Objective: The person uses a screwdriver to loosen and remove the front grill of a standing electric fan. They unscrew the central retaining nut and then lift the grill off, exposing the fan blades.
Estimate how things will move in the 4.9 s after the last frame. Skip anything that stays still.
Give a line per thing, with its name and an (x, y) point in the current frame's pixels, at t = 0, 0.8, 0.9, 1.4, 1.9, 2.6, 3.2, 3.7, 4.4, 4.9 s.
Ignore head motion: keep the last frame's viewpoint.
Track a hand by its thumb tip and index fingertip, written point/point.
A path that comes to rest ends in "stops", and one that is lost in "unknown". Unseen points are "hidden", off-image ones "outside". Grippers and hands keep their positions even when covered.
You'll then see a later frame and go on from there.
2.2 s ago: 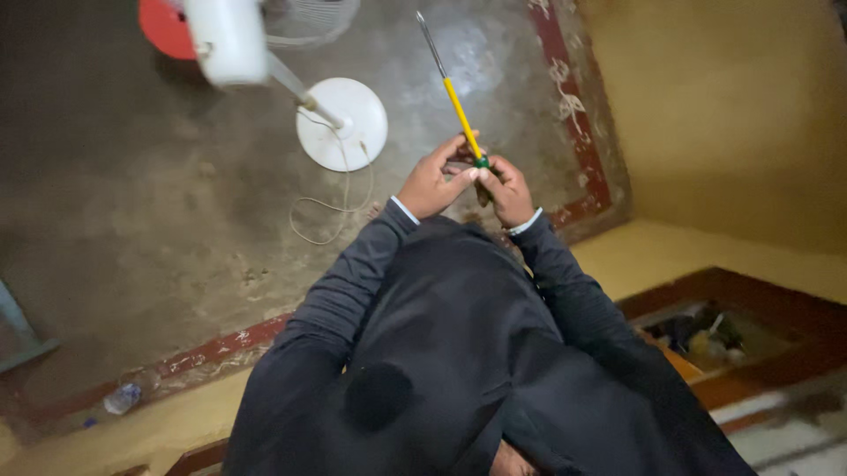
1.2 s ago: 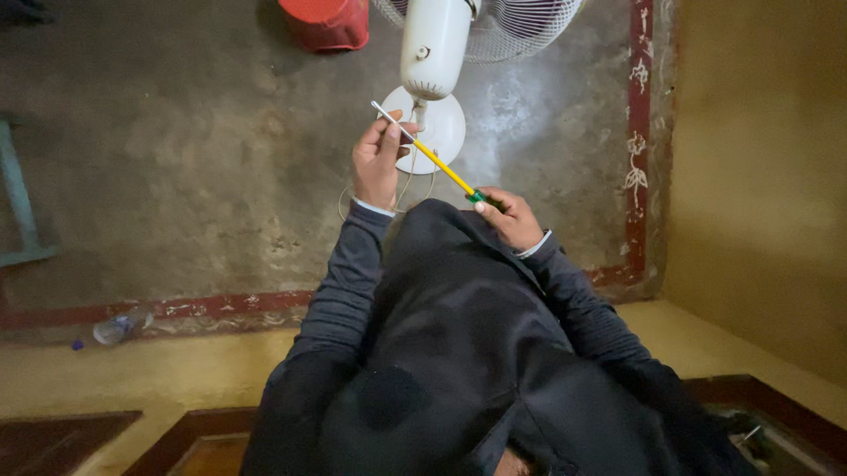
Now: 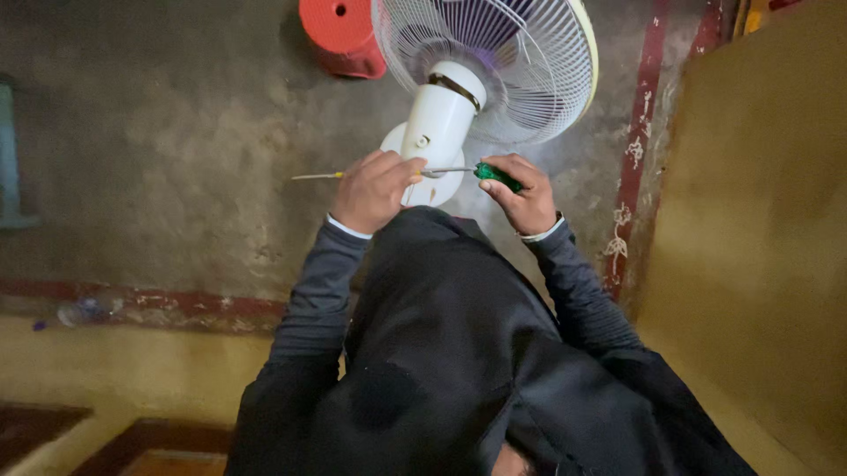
screwdriver with green handle and yellow shaft: (431, 171) (400, 144) (400, 144) (403, 143) (410, 149) (406, 153) (407, 156) (432, 161) (465, 110) (450, 98)
left hand: (419, 182)/(423, 165) (391, 154)/(395, 136) (391, 152)/(395, 136) (394, 152)/(399, 135) (396, 156)/(408, 142) (427, 172)/(440, 164) (439, 185)/(454, 172) (416, 160)/(424, 152) (422, 143)/(429, 133) (428, 142)/(434, 135)
right hand: (484, 187)/(486, 166) (453, 170)/(458, 145) (454, 169)/(458, 145) (455, 168)/(459, 142) (462, 173)/(462, 148) (460, 177)/(456, 175) (465, 179)/(457, 198) (481, 183)/(477, 172) (496, 67)/(516, 36) (435, 59)/(455, 21)

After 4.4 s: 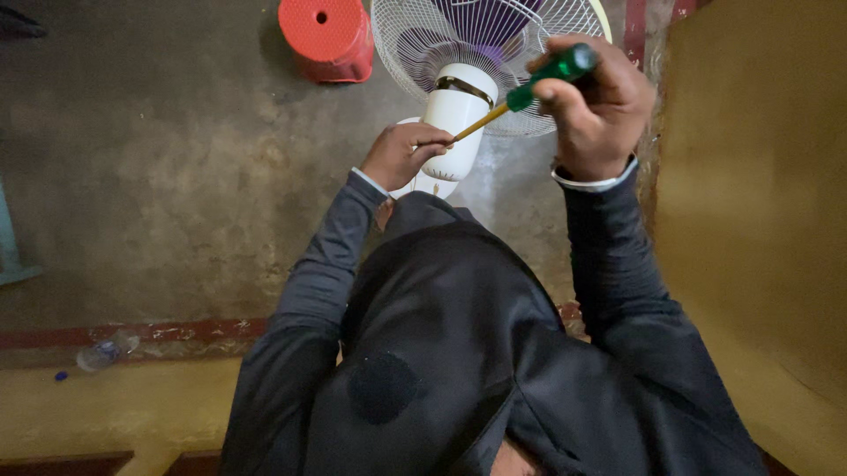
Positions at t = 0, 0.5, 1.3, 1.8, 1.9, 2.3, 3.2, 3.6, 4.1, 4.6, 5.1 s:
screwdriver with green handle and yellow shaft: (492, 115) (473, 104) (472, 104) (460, 108) (459, 109) (452, 112) (466, 128) (475, 139) (464, 145) (471, 141) (522, 148)
left hand: (442, 149)/(449, 138) (446, 147)/(450, 138) (445, 147)/(451, 140) (443, 164)/(444, 141) (447, 164)/(445, 143) (449, 160)/(447, 146) (467, 172)/(454, 156) (470, 167)/(456, 163) (469, 167)/(456, 161) (462, 181)/(427, 131) (468, 176)/(438, 127)
right hand: (538, 75)/(554, 40) (471, 72)/(487, 31) (472, 74)/(487, 35) (458, 89)/(475, 38) (456, 88)/(474, 28) (447, 94)/(471, 37) (489, 92)/(494, 61) (509, 111)/(507, 91) (493, 129)/(487, 121) (514, 120)/(502, 108) (580, 135)/(564, 119)

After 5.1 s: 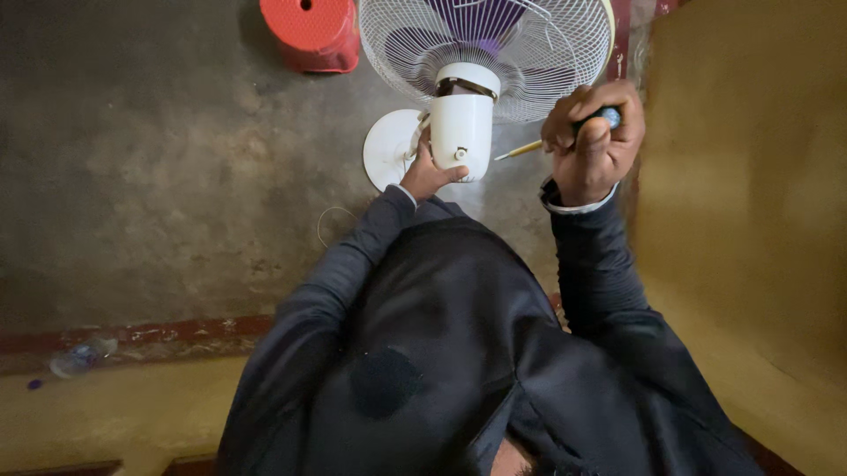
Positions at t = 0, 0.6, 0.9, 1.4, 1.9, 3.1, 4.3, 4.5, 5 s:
screwdriver with green handle and yellow shaft: (539, 144) (553, 155) (558, 152) (579, 137) (504, 127) (379, 133) outside outside outside
left hand: (467, 170)/(435, 120) (452, 155)/(440, 110) (449, 156)/(440, 106) (451, 155)/(441, 123) (431, 114)/(432, 104) (380, 145)/(379, 116) (223, 6)/(225, 2) outside outside
right hand: (601, 132)/(581, 115) (592, 126)/(578, 122) (594, 120)/(590, 117) (668, 127)/(669, 114) (595, 142)/(591, 138) (452, 148)/(454, 120) (262, 37)/(266, 9) (271, 6)/outside (374, 7)/outside

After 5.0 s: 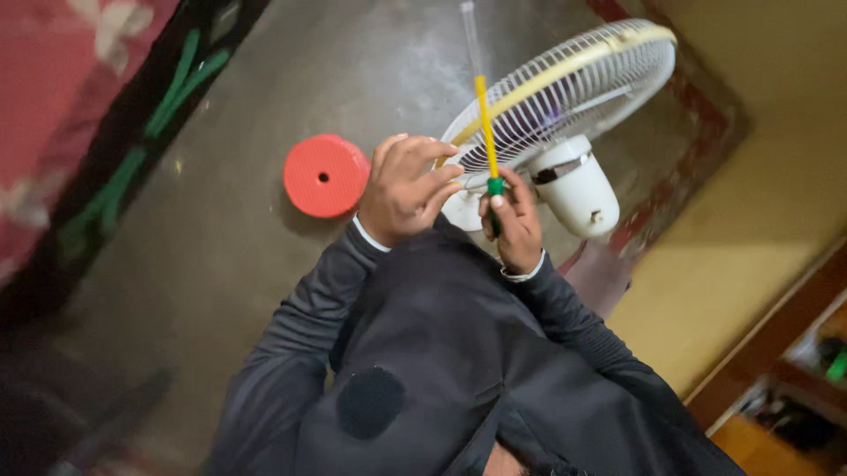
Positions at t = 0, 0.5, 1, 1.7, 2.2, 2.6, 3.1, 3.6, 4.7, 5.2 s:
screwdriver with green handle and yellow shaft: (487, 130) (557, 144) (549, 154) (520, 141) (504, 137) (500, 118) (509, 103) (494, 117) (494, 121) (503, 105)
white standing electric fan: (559, 132) (559, 132) (553, 140) (556, 139) (547, 146) stops
left hand: (457, 187)/(458, 169) (504, 134)/(511, 122) (573, 47)/(596, 32) (598, 57)/(639, 39) (587, 69)/(627, 52) (586, 71)/(631, 58) (584, 71)/(627, 66) (587, 68)/(626, 67) stops
right hand: (498, 199)/(496, 171) (516, 206)/(536, 180) (509, 219)/(537, 190) (454, 177)/(492, 178) (443, 164)/(470, 168) (443, 135)/(460, 133) (454, 111)/(482, 122) (435, 124)/(459, 136) (444, 142)/(456, 127) (451, 122)/(464, 113)

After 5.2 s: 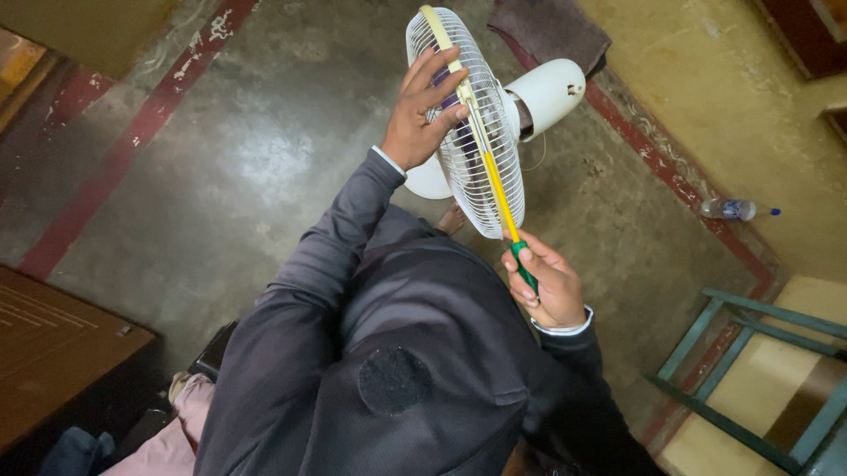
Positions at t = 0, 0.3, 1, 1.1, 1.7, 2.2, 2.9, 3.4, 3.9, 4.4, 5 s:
screwdriver with green handle and yellow shaft: (502, 198) (503, 198) (507, 199) (507, 200) (511, 201) (510, 206) (515, 204) stops
right hand: (528, 252)/(506, 234) (525, 250)/(507, 232) (526, 253)/(518, 231) (525, 254)/(518, 230) (530, 256)/(525, 228) (538, 254)/(514, 244) (546, 269)/(538, 230) (554, 252)/(524, 242) (533, 255)/(528, 232) (540, 256)/(532, 230) (534, 254)/(538, 234)

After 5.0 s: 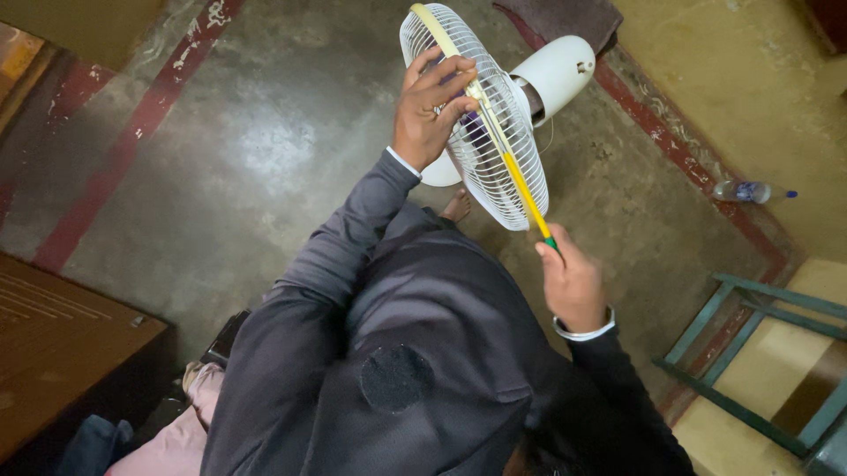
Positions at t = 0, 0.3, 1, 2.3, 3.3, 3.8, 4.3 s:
right hand: (542, 246)/(546, 225) (539, 249)/(551, 221) (549, 248)/(554, 227) (555, 247)/(568, 222) (552, 246)/(563, 218) (560, 246)/(524, 239) (551, 246)/(569, 211)

